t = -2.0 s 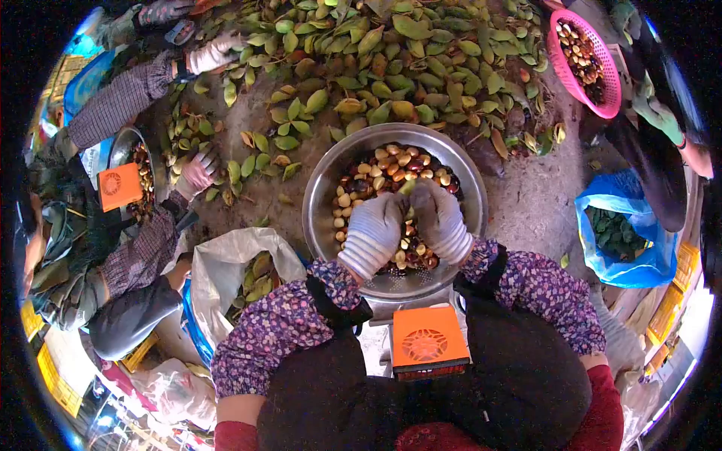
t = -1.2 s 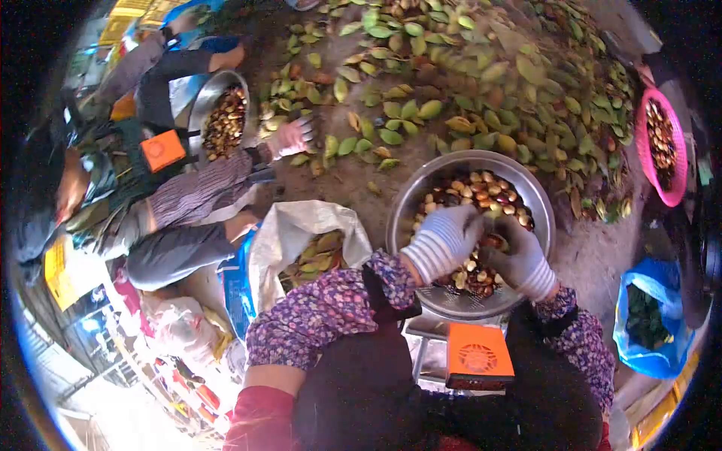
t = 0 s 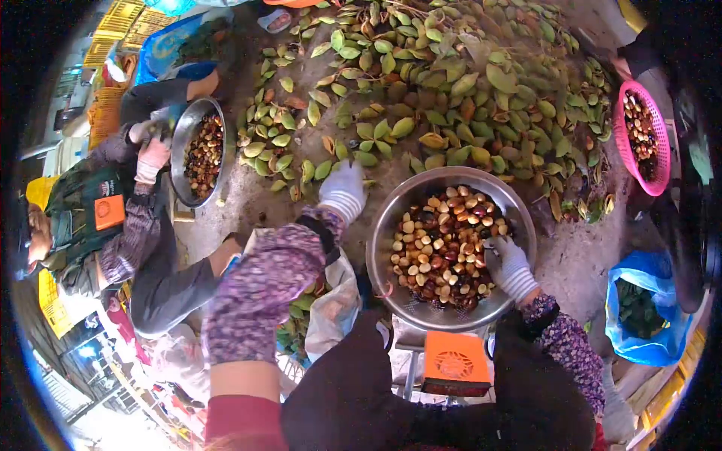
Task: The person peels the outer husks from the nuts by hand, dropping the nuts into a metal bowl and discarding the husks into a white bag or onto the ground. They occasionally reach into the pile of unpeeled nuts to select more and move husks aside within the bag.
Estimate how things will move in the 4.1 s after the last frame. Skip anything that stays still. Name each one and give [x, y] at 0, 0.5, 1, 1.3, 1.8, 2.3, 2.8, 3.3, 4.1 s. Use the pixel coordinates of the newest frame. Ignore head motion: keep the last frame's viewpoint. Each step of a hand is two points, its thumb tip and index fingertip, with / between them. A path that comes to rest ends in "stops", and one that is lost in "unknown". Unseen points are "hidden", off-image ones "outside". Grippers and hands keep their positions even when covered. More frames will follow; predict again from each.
handful of green nut pods: [332, 169] [335, 170] [390, 193] [399, 202] [409, 218] [441, 250] [459, 256] [452, 250] [461, 262]
left hand: [362, 188]/[358, 172] [359, 188]/[347, 171] [357, 165]/[401, 164] [370, 168]/[415, 175] [404, 213]/[429, 197] [453, 238]/[470, 227] [467, 230]/[469, 238] [462, 236]/[463, 236] [469, 245]/[467, 252]
right hand: [490, 255]/[492, 243] [489, 255]/[490, 244] [489, 239]/[489, 231] [482, 249]/[482, 243] [483, 246]/[482, 238] [460, 258]/[459, 238] [479, 243]/[479, 238] [483, 246]/[483, 236] [471, 267]/[473, 243]

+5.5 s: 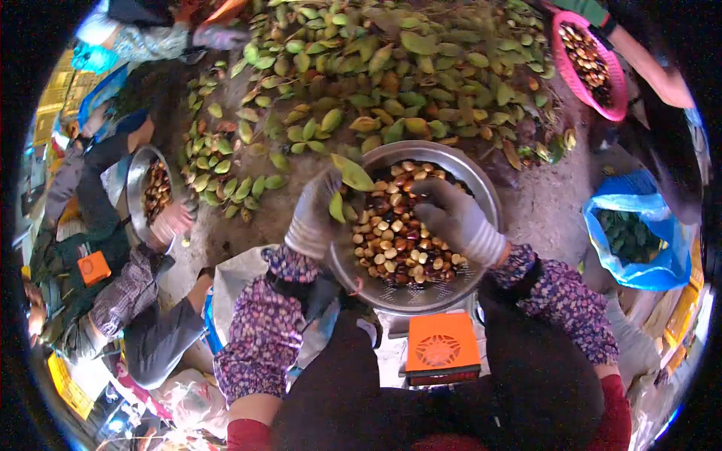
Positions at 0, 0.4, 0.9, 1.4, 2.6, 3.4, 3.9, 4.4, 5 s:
handful of green nut pods: [346, 185] [410, 209] [421, 213] [420, 218] hidden hidden hidden hidden hidden
handful of green nut pods: [266, 184] [266, 184] [266, 184] [266, 184] [266, 184] [267, 167] [413, 191] [438, 212] [439, 209]
left hand: [340, 179]/[355, 173] [414, 209]/[420, 198] [418, 209]/[426, 196] [422, 221]/[429, 206] [288, 316]/[281, 305] [279, 172]/[270, 166] [402, 203]/[405, 195] [418, 203]/[422, 202] [421, 198]/[425, 203]
right hand: [422, 213]/[421, 193] [423, 215]/[428, 203] [428, 230]/[427, 204] [439, 221]/[430, 206] [447, 233]/[440, 221] [438, 231]/[432, 224] [432, 185]/[425, 184] [440, 199]/[439, 195] [445, 209]/[437, 191]

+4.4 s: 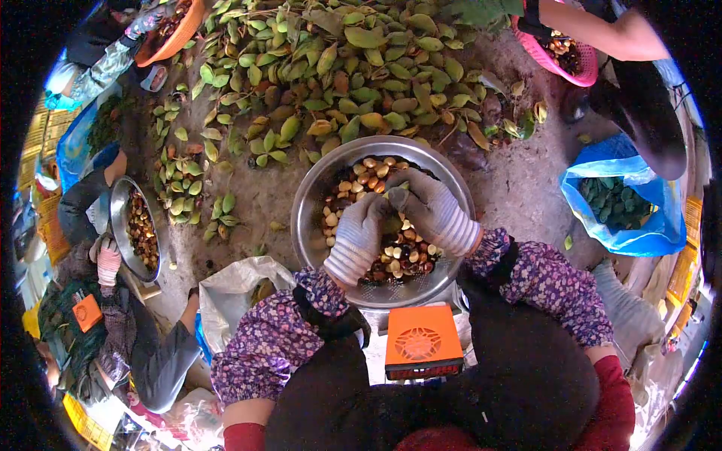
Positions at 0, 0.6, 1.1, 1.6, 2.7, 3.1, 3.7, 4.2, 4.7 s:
handful of green nut pods: [394, 207] [394, 205] [397, 226] [373, 200] [377, 185] [379, 187] [383, 208] hidden hidden
left hand: [375, 200]/[382, 198] [377, 195]/[384, 199] [384, 208]/[392, 213] [368, 193]/[379, 188] [383, 197]/[384, 185] [383, 196]/[377, 182] [384, 226]/[383, 221] [260, 322]/[255, 317] [277, 220]/[276, 217]
right hand: [394, 194]/[394, 190] [400, 204]/[391, 186] [405, 208]/[398, 189] [397, 224]/[392, 189] [402, 196]/[400, 182] [399, 201]/[400, 181] [406, 230]/[402, 212] [415, 220]/[409, 206] [415, 220]/[413, 209]

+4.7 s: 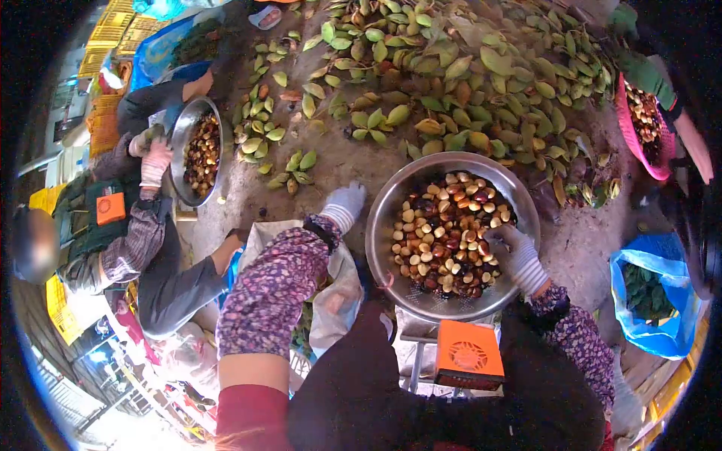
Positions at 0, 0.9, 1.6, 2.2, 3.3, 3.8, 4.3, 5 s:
handful of green and yellow nut pods: [376, 122] [365, 110] [283, 310] hidden outside outside outside [440, 370]
left hand: [354, 196]/[353, 193] [384, 135]/[371, 116] [207, 251]/[354, 214] unknown
right hand: [491, 245]/[492, 235] [494, 242]/[494, 238] [615, 333]/[613, 328] unknown

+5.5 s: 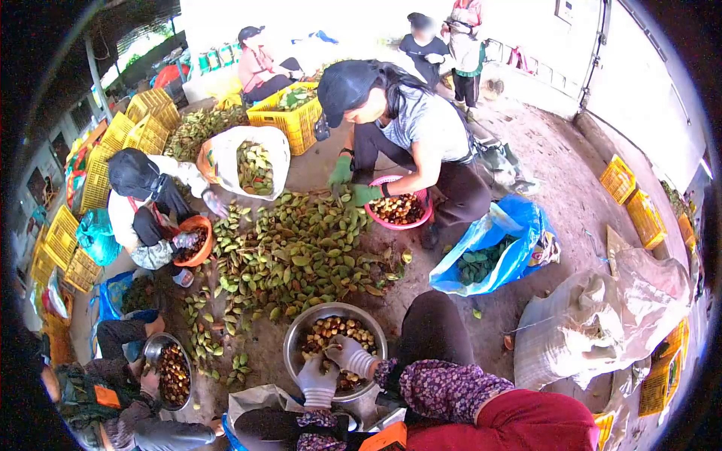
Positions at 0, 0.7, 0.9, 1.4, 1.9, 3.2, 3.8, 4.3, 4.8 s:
handful of green and yellow nut pods: [323, 362] [334, 365] [339, 362] [327, 384] [322, 363] [315, 363] [333, 369] [335, 361] [312, 377]
left hand: [332, 362]/[321, 353] [345, 374]/[329, 360] [335, 364]/[332, 360] [313, 370]/[312, 358] [298, 361]/[307, 346] [291, 358]/[307, 346] [327, 365]/[330, 361] [340, 369]/[332, 355] [299, 365]/[303, 357]
right hand: [326, 349]/[331, 342] [342, 360]/[338, 353] [344, 345]/[339, 343] [332, 367]/[330, 360] [331, 360]/[328, 349] [328, 349]/[324, 338] [331, 352]/[333, 347] [333, 356]/[341, 356] [338, 340]/[329, 338]

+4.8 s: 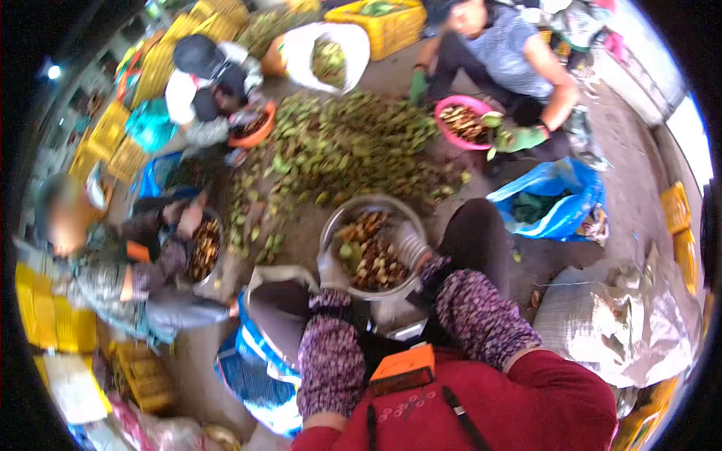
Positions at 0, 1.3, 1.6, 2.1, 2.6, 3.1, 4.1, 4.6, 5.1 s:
handful of green and yellow nut pods: [347, 255] [376, 256] [376, 253] [371, 248] [371, 245] [369, 247] [371, 248] [356, 250] [361, 258]
left hand: [338, 238]/[344, 232] [369, 236]/[371, 231] [360, 237]/[366, 232] [356, 233]/[365, 231] [357, 236]/[359, 232] [360, 243]/[357, 234] [361, 255]/[357, 244] [338, 246]/[344, 247] [345, 243]/[353, 259]
right hand: [382, 229]/[374, 224] [374, 228]/[374, 232] [378, 224]/[377, 231] [369, 233]/[374, 230] [369, 228]/[368, 226] [360, 235]/[362, 232] [375, 229]/[368, 223] [359, 255]/[356, 237] [375, 256]/[369, 236]

